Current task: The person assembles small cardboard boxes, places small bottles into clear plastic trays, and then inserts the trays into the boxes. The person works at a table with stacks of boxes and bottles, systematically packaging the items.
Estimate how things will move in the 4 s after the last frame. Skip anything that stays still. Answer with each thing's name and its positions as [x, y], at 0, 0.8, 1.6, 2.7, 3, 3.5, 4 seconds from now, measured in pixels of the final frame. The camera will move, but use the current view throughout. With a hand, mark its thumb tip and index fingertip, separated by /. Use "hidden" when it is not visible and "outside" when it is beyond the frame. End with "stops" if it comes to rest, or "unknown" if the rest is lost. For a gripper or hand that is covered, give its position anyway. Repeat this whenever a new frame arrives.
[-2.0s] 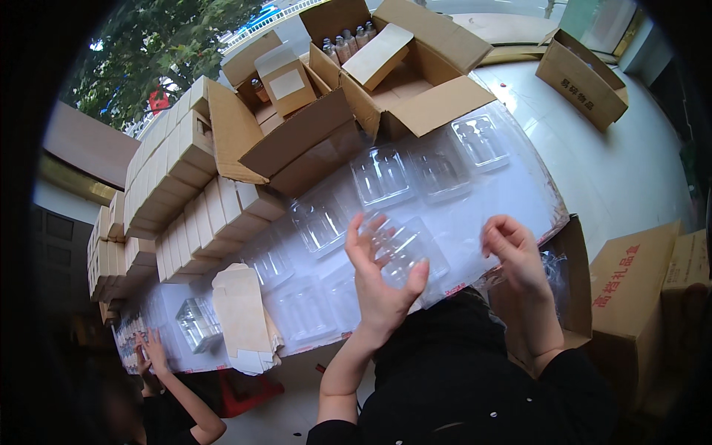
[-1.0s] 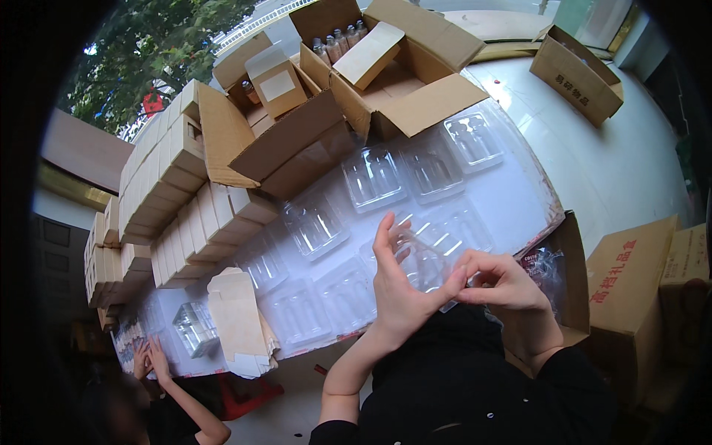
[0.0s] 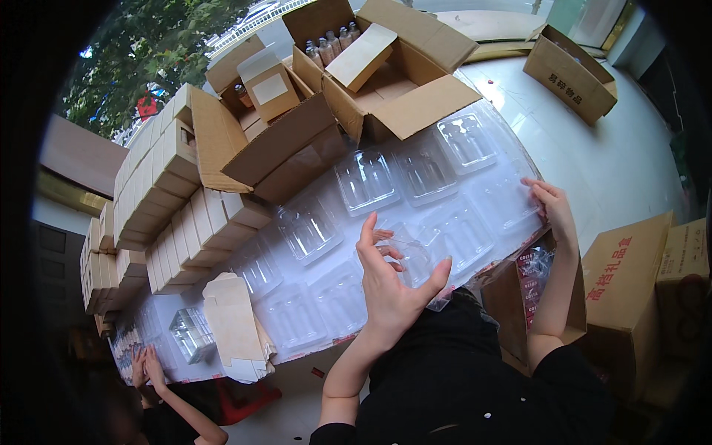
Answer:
clear plastic tray: [414, 265] [393, 259] stops
clear plastic tray: [504, 204] [484, 211] stops
clear plastic tray: [466, 141] [466, 141] [466, 141] [431, 154] [425, 164] stops
left hand: [445, 264]/[371, 214] [475, 273]/[427, 216] [407, 282]/[377, 240] [364, 257]/[334, 222] [360, 256]/[333, 226] [219, 287]/[203, 281] [189, 336]/[193, 341]
right hand: [534, 187]/[522, 185] [539, 199]/[535, 176] [540, 174]/[546, 167] [436, 169]/[432, 158] [435, 179]/[437, 174] [450, 165]/[452, 159] [453, 173]/[454, 167]

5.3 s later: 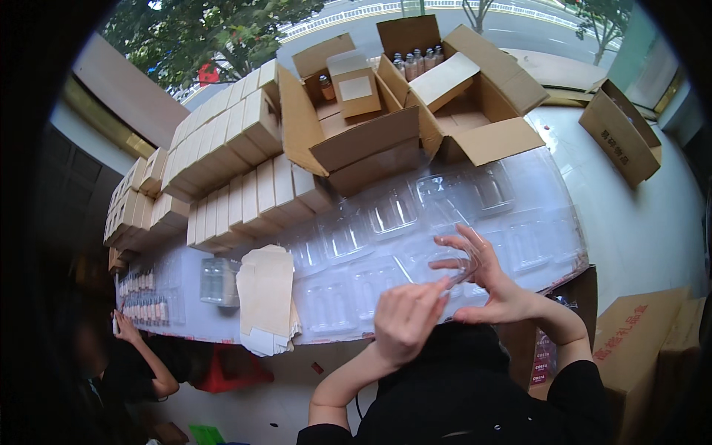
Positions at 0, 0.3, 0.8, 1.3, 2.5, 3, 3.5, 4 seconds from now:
clear plastic tray: [441, 254] [518, 206] [532, 179] stops
small white bottle: hidden hidden hidden hidden [412, 74] [436, 74] [505, 180] [473, 252]
small orange bottle: [327, 89] [327, 89] [327, 89] [327, 89] [329, 92] [325, 95] [323, 93] [398, 253]
left hand: [437, 299]/[439, 278] [451, 298]/[453, 274] [415, 293]/[416, 280] [385, 282]/[384, 270] [324, 87]/[327, 78] [320, 83]/[319, 82] [293, 92]/[297, 78] [375, 240]/[382, 226]
right hand: [452, 313]/[459, 222] [516, 219]/[528, 183] [541, 154]/[540, 150] [557, 140]/[553, 143] [408, 81]/[410, 72] [439, 56]/[437, 60] [527, 142]/[487, 165] [483, 256]/[467, 239]

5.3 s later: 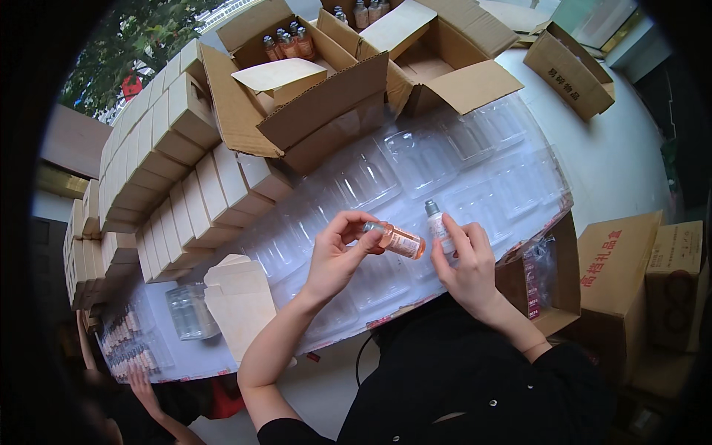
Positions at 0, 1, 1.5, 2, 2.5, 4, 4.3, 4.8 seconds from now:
small orange bottle: [397, 240] [402, 242] [401, 250] [410, 249] [413, 243] [412, 251] stops
small white bottle: hidden hidden hidden hidden hidden [364, 15] [343, 29] [375, 11]
small orange bottle: hidden hidden hidden hidden hidden [288, 51] [284, 56] [278, 39]
left hand: [376, 233]/[376, 220] [386, 234]/[384, 223] [383, 234]/[380, 226] [387, 239]/[391, 217] [386, 241]/[389, 210] [297, 43]/[292, 35] [286, 51]/[282, 47] [274, 26]/[276, 24]
right hand: [440, 245]/[448, 221] [438, 242]/[440, 216] [411, 268]/[415, 242] [417, 264]/[424, 238] [422, 260]/[418, 234] [359, 28]/[352, 15] [337, 35]/[339, 17] [379, 7]/[378, 5]

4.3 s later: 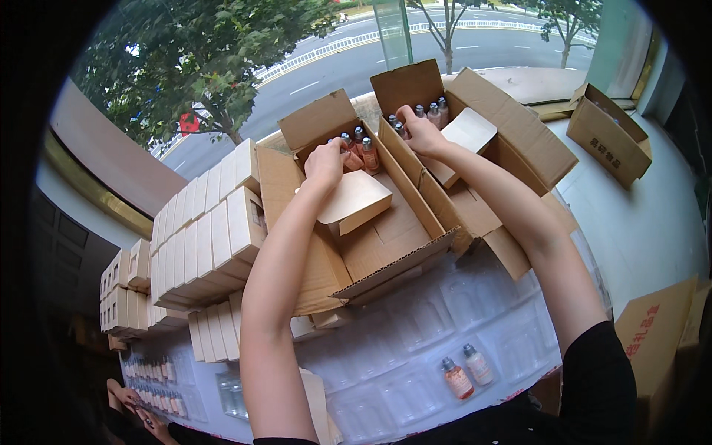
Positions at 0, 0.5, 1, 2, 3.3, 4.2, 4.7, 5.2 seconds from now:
small white bottle: [405, 131] [441, 127] [537, 287] [543, 343] [533, 340] stops
small orange bottle: [347, 159] [342, 148] [503, 305] [511, 348] [513, 347] [513, 346] [513, 347] [516, 354]
left hand: [349, 155]/[345, 149] [338, 131]/[339, 128] [475, 278]/[483, 266] [503, 326]/[506, 316] [509, 328]/[510, 323] [520, 324]/[502, 324] [519, 318]/[514, 312] [489, 268]/[480, 263]
right hand: [400, 140]/[401, 118] [446, 128]/[444, 120] [553, 273]/[525, 256] [540, 359]/[550, 332] [531, 361]/[545, 345] [512, 361]/[528, 346] [511, 361]/[519, 346] [528, 361]/[535, 347]

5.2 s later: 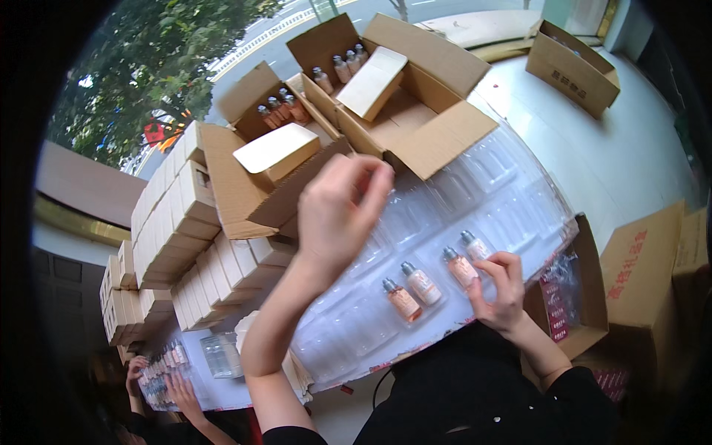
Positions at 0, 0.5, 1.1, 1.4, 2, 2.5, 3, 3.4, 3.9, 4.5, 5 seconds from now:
small white bottle: [342, 70] [342, 70] [346, 71] [342, 63] [527, 161] [535, 231] [530, 221] [526, 215] [515, 215] stops
small orange bottle: hidden [294, 112] [294, 110] [299, 99] [452, 199] [473, 240] [488, 230] [495, 223] stops
left hand: [384, 173]/[378, 172] [288, 109]/[277, 103] [291, 98]/[281, 101] [279, 88]/[279, 90] [431, 184]/[437, 174] [456, 220]/[461, 219] [473, 211]/[476, 212] [485, 202]/[481, 204] [490, 202]/[482, 202] [489, 203]/[481, 202] [496, 200]/[481, 203]
right hand: [479, 277]/[480, 261] [423, 88]/[422, 78] [344, 73]/[349, 60] [342, 63]/[345, 51] [541, 150]/[511, 140] [534, 249]/[546, 225] [539, 232]/[541, 215] [526, 231]/[533, 213] [515, 229]/[527, 214] [502, 242]/[518, 218] [498, 240]/[512, 219]

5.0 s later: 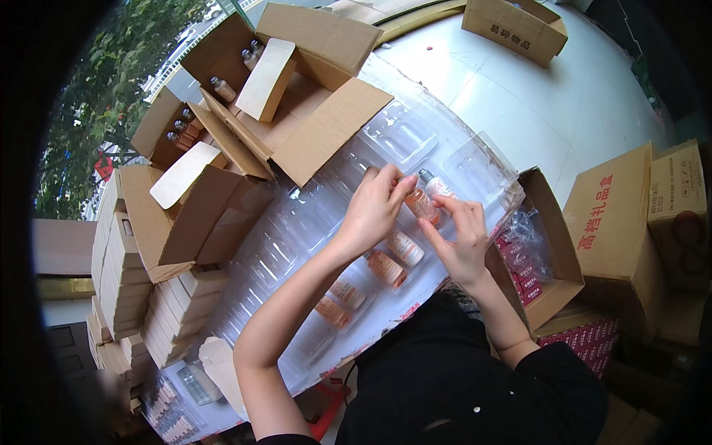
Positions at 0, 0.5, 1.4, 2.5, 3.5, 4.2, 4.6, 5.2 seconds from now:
small white bottle: [224, 89] [224, 89] [224, 89] [224, 89] [227, 95] [303, 211] [325, 291] [308, 328]
small orange bottle: hidden hidden hidden hidden [188, 141] [238, 270] [293, 312] [284, 322]
left hand: [413, 180]/[400, 185] [411, 174]/[394, 189] [402, 200]/[402, 193] [185, 128]/[186, 126] [187, 142]/[183, 137] [218, 269]/[213, 244] [274, 306]/[276, 288] [268, 314]/[270, 303]
right hand: [426, 223]/[437, 198] [423, 225]/[434, 197] [427, 224]/[424, 201] [440, 157]/[436, 146] [228, 103]/[231, 86] [328, 202]/[309, 166] [351, 311]/[326, 267] [327, 341]/[316, 327]

